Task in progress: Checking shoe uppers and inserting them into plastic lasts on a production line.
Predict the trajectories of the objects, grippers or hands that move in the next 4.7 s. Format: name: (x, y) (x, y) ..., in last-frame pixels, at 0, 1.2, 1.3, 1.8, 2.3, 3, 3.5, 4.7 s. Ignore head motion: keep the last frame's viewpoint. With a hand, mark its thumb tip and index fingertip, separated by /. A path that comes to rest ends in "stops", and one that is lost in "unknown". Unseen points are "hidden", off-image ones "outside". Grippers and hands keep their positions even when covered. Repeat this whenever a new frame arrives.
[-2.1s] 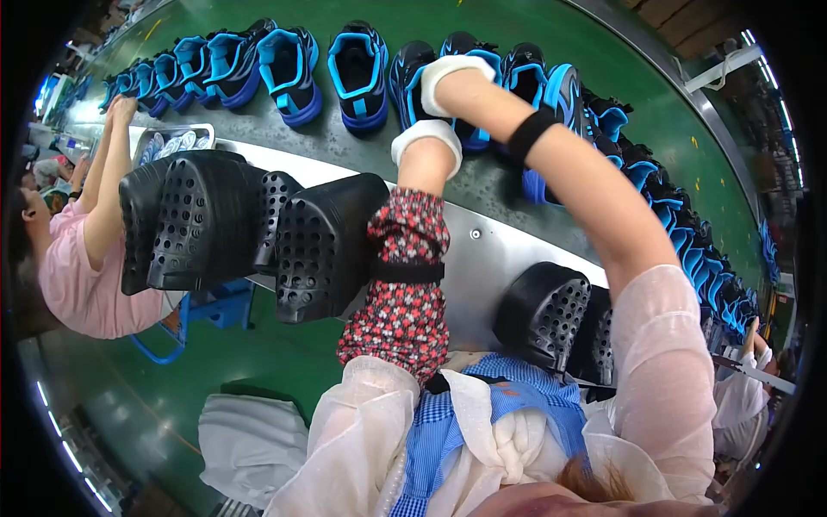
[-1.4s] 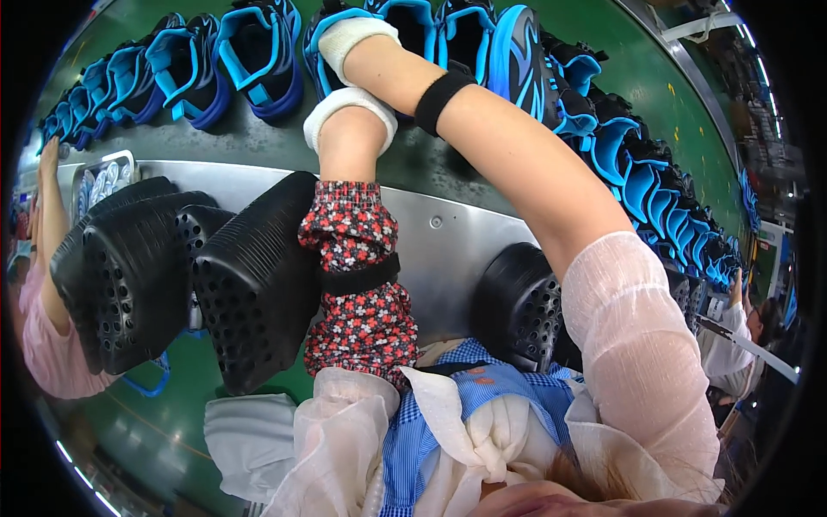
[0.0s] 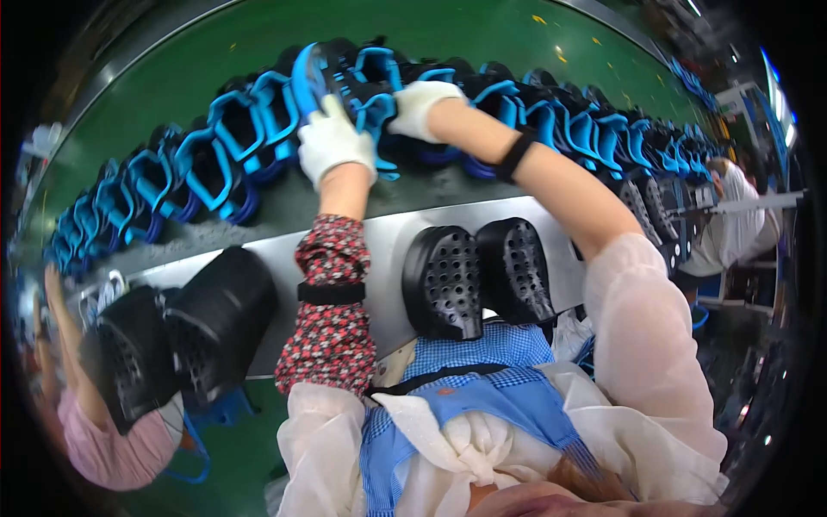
black perforated plastic shoe insert: hidden hidden hidden (520, 259) (507, 253) (531, 257) (371, 216) hidden
black and blue sneaker: (323, 90) (284, 109) (283, 110) (176, 189) stops
black and blue sneaker: hidden (398, 110) (398, 110) (287, 143) (282, 152) (270, 167) (270, 167) (257, 156)
black and blue sneaker: hidden (441, 79) (440, 79) (323, 108) stops
left hand: (357, 126)/(331, 107) (300, 134)/(266, 122) (300, 136)/(274, 132) (365, 157)/(344, 140) (352, 170)/(330, 145) (374, 191)/(348, 161) (335, 199)/(357, 180) (319, 188)/(319, 184)
right hand: (399, 122)/(401, 112) (472, 111)/(479, 101) (471, 112)/(477, 101) (538, 222)/(535, 195) (524, 302)/(535, 267) (528, 304)/(554, 259) (420, 257)/(428, 204) (265, 166)/(271, 158)

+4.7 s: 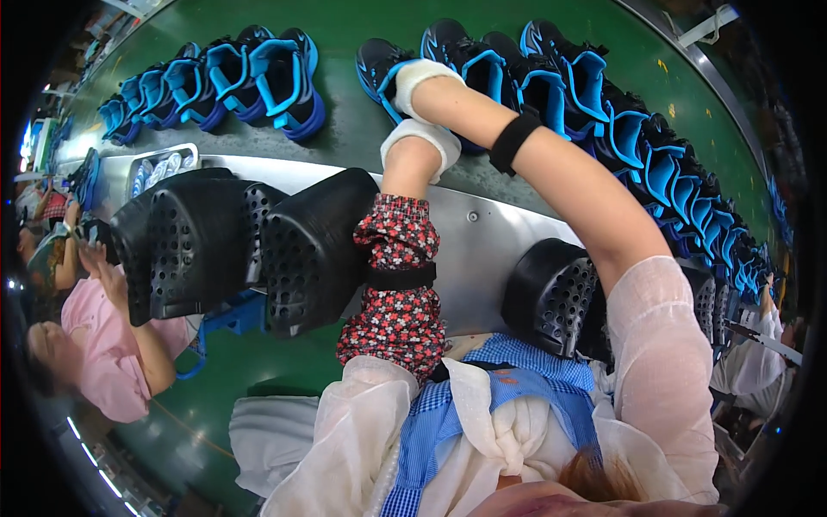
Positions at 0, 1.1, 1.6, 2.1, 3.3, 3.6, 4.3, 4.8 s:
black perforated plastic shoe insert: (566, 304) (582, 297) (594, 314) (572, 260) hidden hidden hidden hidden
black and blue sneaker: (392, 84) (361, 85) stops
black and blue sneaker: (468, 65) (459, 79) (459, 88) (459, 88) (425, 77) (420, 84) (431, 71) (410, 78)
left hand: (447, 143)/(444, 138) (507, 114)/(478, 100) (509, 144)/(483, 119) (571, 217)/(572, 170) (483, 135)/(475, 130) (483, 163)/(472, 122) (473, 98)/(438, 68) (522, 158)/(504, 131)
right hand: (397, 98)/(403, 92) (574, 356)/(587, 307) (592, 358)/(610, 325) (591, 325)/(606, 257) (445, 89)/(450, 84) (420, 74)/(427, 75) (651, 315)/(664, 285) (620, 339)/(647, 307)

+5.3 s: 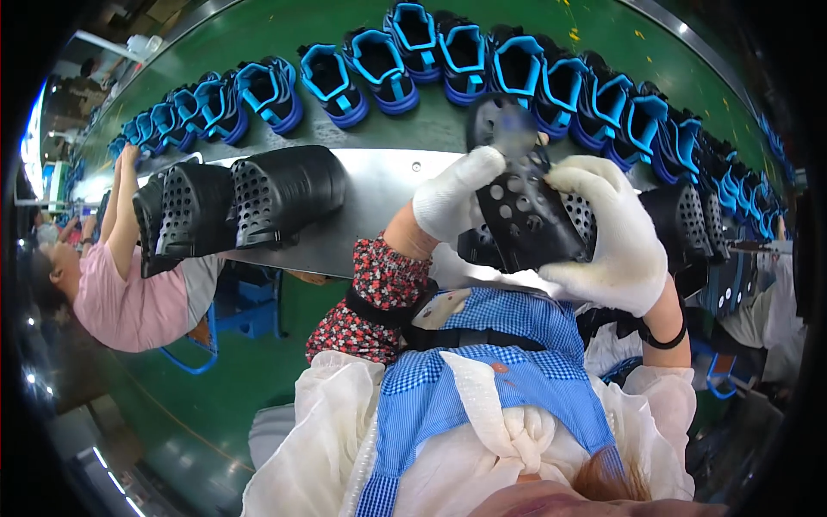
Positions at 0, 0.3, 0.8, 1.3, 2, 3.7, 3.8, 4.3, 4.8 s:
black perforated plastic shoe insert: (519, 187) (442, 124) (402, 64) hidden hidden hidden hidden hidden hidden
black and blue sneaker: (381, 74) (381, 74) (381, 74) (373, 74) (368, 77) (309, 77) stops
black and blue sneaker: hidden hidden hidden hidden hidden (449, 104) (446, 106) (443, 107) (421, 79)
left hand: (508, 159)/(539, 145) (441, 116)/(449, 100) (420, 91)/(402, 78) (427, 105)/(415, 101) (409, 101)/(390, 105) (456, 49)/(442, 50) (439, 41)/(435, 56) (444, 47)/(430, 52) (448, 111)/(431, 99)
right hand: (557, 263)/(565, 181) (481, 173)/(493, 126) (433, 76)/(467, 87) (379, 81)/(392, 76) (368, 81)/(370, 76) (582, 157)/(582, 139) (582, 158)/(582, 143) (579, 148)/(576, 126) (524, 279)/(527, 235)

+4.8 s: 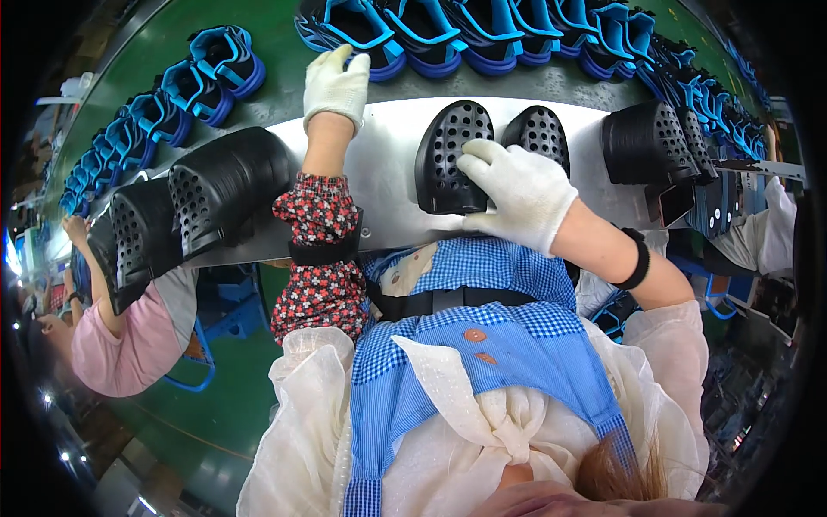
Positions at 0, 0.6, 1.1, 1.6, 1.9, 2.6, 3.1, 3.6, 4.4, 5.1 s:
black perforated plastic shoe insert: (459, 155) (421, 135) (359, 76) (338, 26) hidden hidden hidden hidden hidden hidden
black perforated plastic shoe insert: (540, 136) (540, 136) (540, 136) (540, 136) (540, 136) (540, 136) (542, 154) (549, 128) (381, 44) hidden
black and blue sneaker: (351, 32) (351, 32) (351, 32) (339, 42) (335, 46) (306, 48) (263, 60) stops
black and blue sneaker: (420, 32) (420, 32) (420, 32) (420, 32) (420, 32) (420, 32) (420, 32) (420, 32) (420, 32) (339, 28)
left hand: (361, 54)/(345, 47) (380, 59)/(432, 47) (302, 32)/(318, 33) (379, 55)/(361, 40) (392, 66)/(379, 68) (329, 72)/(323, 70) (386, 65)/(369, 50) (469, 65)/(469, 54) (374, 41)/(391, 34) (408, 69)/(397, 69)
right hand: (471, 221)/(468, 171) (475, 198)/(453, 133) (382, 107)/(414, 89) (348, 24)/(367, 20) (336, 42)/(344, 42) (378, 33)/(377, 22) (546, 210)/(561, 161) (567, 202)/(586, 130) (413, 51)/(450, 62) (348, 35)/(366, 31)

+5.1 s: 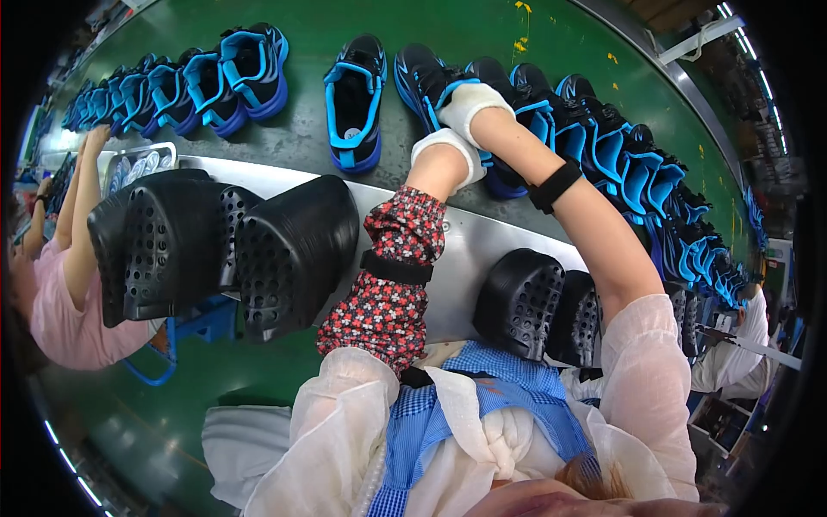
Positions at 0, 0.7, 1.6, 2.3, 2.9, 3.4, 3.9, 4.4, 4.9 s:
black perforated plastic shoe insert: (534, 308) (534, 308) (550, 304) (506, 264) (503, 120) hidden hidden hidden hidden
black perforated plastic shoe insert: (584, 323) (584, 323) (584, 323) (584, 323) (584, 323) (584, 323) (584, 323) (584, 323) (622, 335)
black and blue sneaker: (429, 90) (419, 104) (384, 100) stops
black and blue sneaker: (573, 178) (573, 178) (573, 178) (573, 178) (471, 94) (454, 101) (453, 102) (458, 105) (447, 109)
left hand: (479, 166)/(465, 156) (440, 138)/(422, 119) (511, 198)/(499, 172) (485, 182)/(487, 174) (492, 155)/(485, 137) (498, 172)/(480, 162) (485, 163)/(470, 153) (469, 156)/(444, 148) (500, 154)/(488, 118)
right hand: (438, 105)/(452, 104) (513, 213)/(511, 182) (535, 343)/(556, 314) (512, 306)/(527, 256) (523, 133)/(537, 139) (464, 120)/(461, 112) (487, 140)/(490, 111) (604, 334)/(613, 311) (589, 346)/(613, 320)

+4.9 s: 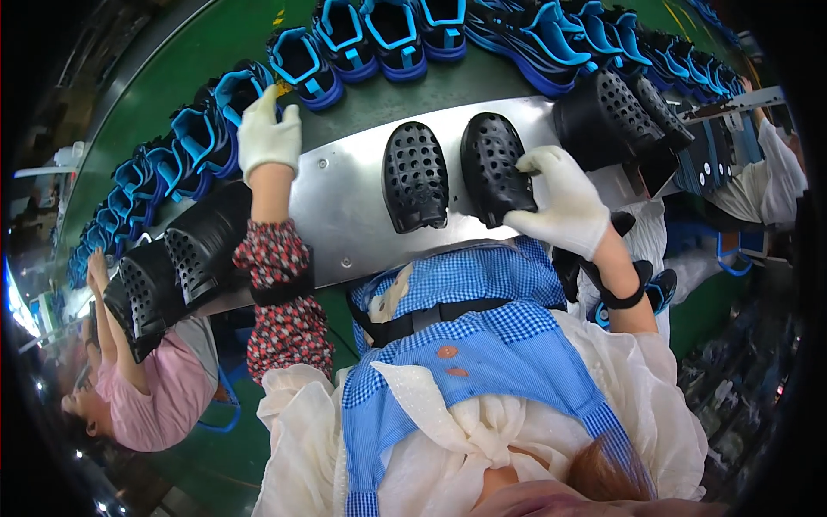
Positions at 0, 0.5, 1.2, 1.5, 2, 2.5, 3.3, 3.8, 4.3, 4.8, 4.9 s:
black perforated plastic shoe insert: (499, 165) (384, 143) (297, 79) (284, 71) hidden hidden hidden hidden hidden hidden hidden
black perforated plastic shoe insert: (416, 174) (416, 174) (416, 174) (416, 174) (416, 174) (416, 174) (416, 174) (416, 174) (416, 174) (440, 174) (418, 165)
black and blue sneaker: (305, 67) (305, 67) (305, 67) (277, 60) (277, 79) (278, 76) (264, 88) stops
black and blue sneaker: (345, 36) (345, 36) (345, 36) (345, 36) (345, 36) (345, 36) (309, 35) (360, 37) (364, 51) stops
black and blue sneaker: (394, 36) (394, 36) (394, 36) (394, 36) (394, 36) (394, 36) (357, 39) (419, 30) (424, 36) stops
black and blue sneaker: (527, 45) (527, 45) (527, 45) (527, 45) (527, 45) (527, 45) (492, 46) (511, 20) hidden hidden hidden
left hand: (292, 103)/(273, 87) (409, 134)/(421, 102) (313, 94)/(318, 87) (323, 87)/(315, 85) (340, 102)/(336, 111) (331, 110)/(324, 104) (379, 77)/(350, 55) (448, 77)/(434, 65) (393, 93)/(381, 67) (371, 110)/(368, 92) (353, 98)/(378, 85)
right hand: (515, 212)/(527, 165) (465, 185)/(455, 119) (349, 100)/(382, 88) (313, 63)/(353, 52) (306, 86)/(309, 83) (284, 86)/(288, 82) (481, 44)/(465, 28) outside (463, 227)/(449, 178) (453, 231)/(453, 189) (455, 227)/(447, 174)

